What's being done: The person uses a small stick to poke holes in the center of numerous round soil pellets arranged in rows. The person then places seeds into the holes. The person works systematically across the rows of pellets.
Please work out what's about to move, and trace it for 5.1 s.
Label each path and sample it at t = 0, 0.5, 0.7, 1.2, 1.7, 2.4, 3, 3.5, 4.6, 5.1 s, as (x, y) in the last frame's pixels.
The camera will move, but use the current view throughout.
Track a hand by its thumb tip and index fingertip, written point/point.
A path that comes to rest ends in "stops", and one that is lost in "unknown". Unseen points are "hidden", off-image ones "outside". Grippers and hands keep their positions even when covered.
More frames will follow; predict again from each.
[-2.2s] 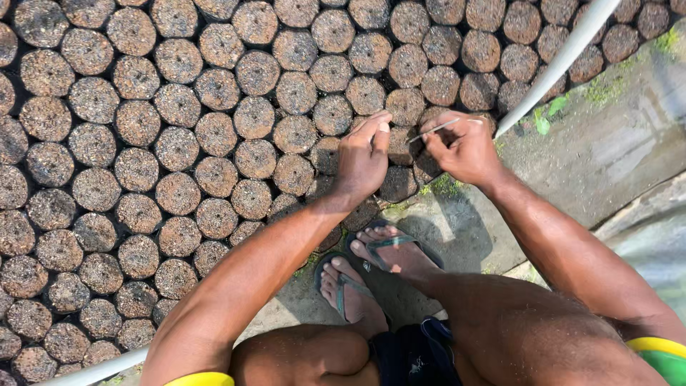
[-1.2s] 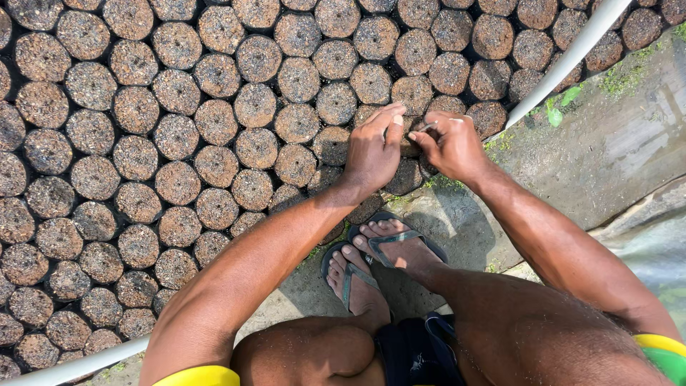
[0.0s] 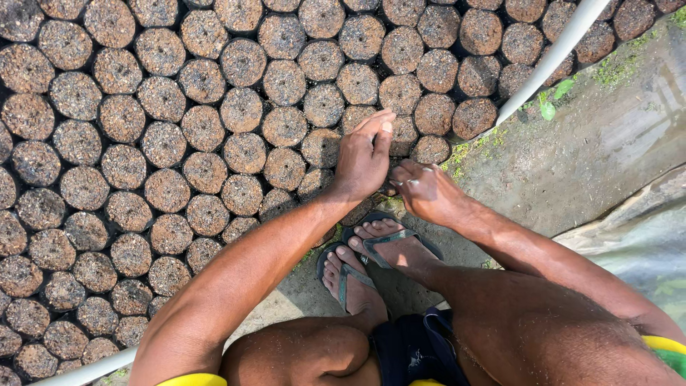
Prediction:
small thin stick: (408, 181) (419, 177) (466, 139) (447, 161) (447, 162) (469, 193) (440, 166) (475, 127) (468, 117) (476, 79)
left hand: (387, 126)/(391, 117) (393, 128)/(398, 118) (398, 130)/(403, 120) (402, 131)/(407, 121) (402, 133)/(407, 123) (410, 137)/(415, 128) (414, 137)/(419, 128) (420, 132)/(425, 124) (421, 123)/(425, 114) (424, 105)/(429, 95)
right hand: (404, 185)/(400, 182) (405, 182)/(406, 179) (446, 146)/(450, 143) (433, 164)/(436, 158) (447, 168)/(448, 162) (467, 204)/(487, 199) (432, 173)/(441, 167) (461, 132)/(461, 129) (454, 127)/(455, 123) (457, 86)/(459, 83)

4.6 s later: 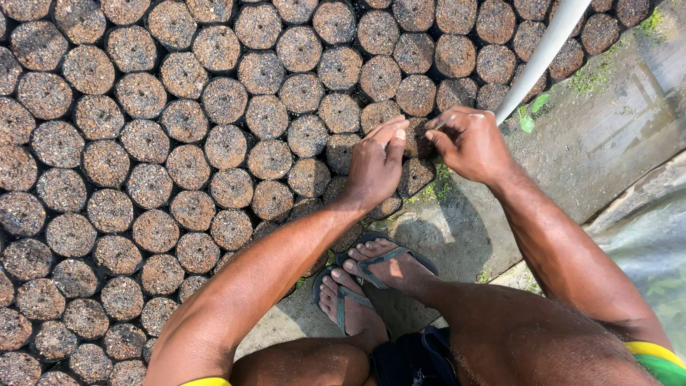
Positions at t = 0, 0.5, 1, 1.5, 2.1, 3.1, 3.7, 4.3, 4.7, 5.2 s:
small thin stick: (445, 124) (448, 89) (430, 96) (486, 127) (470, 143) (481, 110) (475, 112) (497, 126) (574, 109) (472, 38)
left hand: (401, 133)/(405, 124) (402, 116)/(406, 106) (402, 114)/(407, 104) (415, 121)/(421, 114) (420, 127)/(424, 119) (434, 118)/(438, 107) (441, 115)/(446, 106) (441, 109)/(447, 101) (433, 79)/(434, 71) (434, 59)/(438, 49)
right hand: (432, 134)/(434, 130) (432, 97)/(434, 93) (420, 102)/(432, 105) (470, 133)/(474, 131) (453, 147)/(457, 145) (477, 109)/(477, 106) (469, 116)/(467, 125) (487, 118)/(489, 117) (553, 104)/(549, 101) (464, 48)/(464, 50)

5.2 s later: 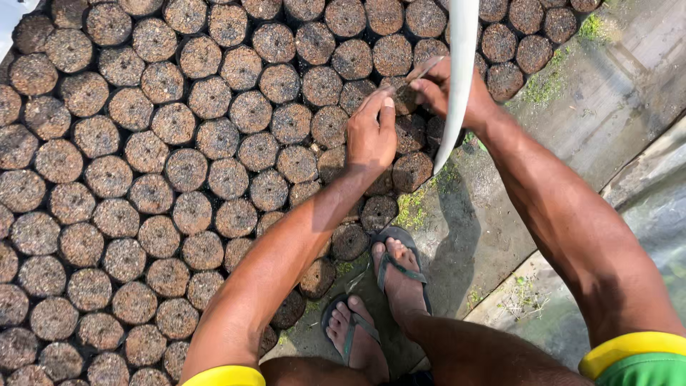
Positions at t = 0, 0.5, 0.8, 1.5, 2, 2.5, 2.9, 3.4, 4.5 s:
small thin stick: (420, 75) (415, 81) (409, 88) (413, 50) (403, 64) (460, 101) (462, 125) (458, 140) (438, 114)
left hand: (387, 101)/(390, 90) (378, 92)/(383, 81) (376, 93)/(380, 83) (375, 93)/(378, 82) (380, 94)/(384, 82) (410, 113)/(414, 100) (420, 124)/(425, 106) (415, 125)/(419, 114) (401, 119)/(407, 124)
right hand: (415, 85)/(416, 87) (407, 95)/(409, 90) (409, 108)/(408, 102) (407, 63)/(407, 61) (393, 74)/(401, 80) (442, 122)/(443, 120) (440, 143)/(442, 139) (438, 155)/(446, 149) (418, 125)/(433, 127)

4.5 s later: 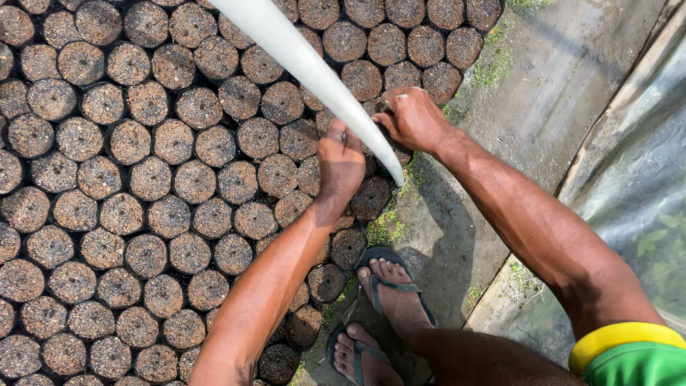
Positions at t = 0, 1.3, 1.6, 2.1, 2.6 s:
small thin stick: (386, 105) (384, 69) (401, 84) hidden hidden
left hand: (353, 120)/(362, 122) (363, 108)/(371, 103) (374, 132)/(378, 118) (433, 272)/(424, 250) (452, 310)/(439, 277)
right hand: (376, 118)/(391, 115) (377, 87)/(392, 80) (431, 127)/(436, 121) (423, 290)/(437, 288) (465, 312)/(448, 278)

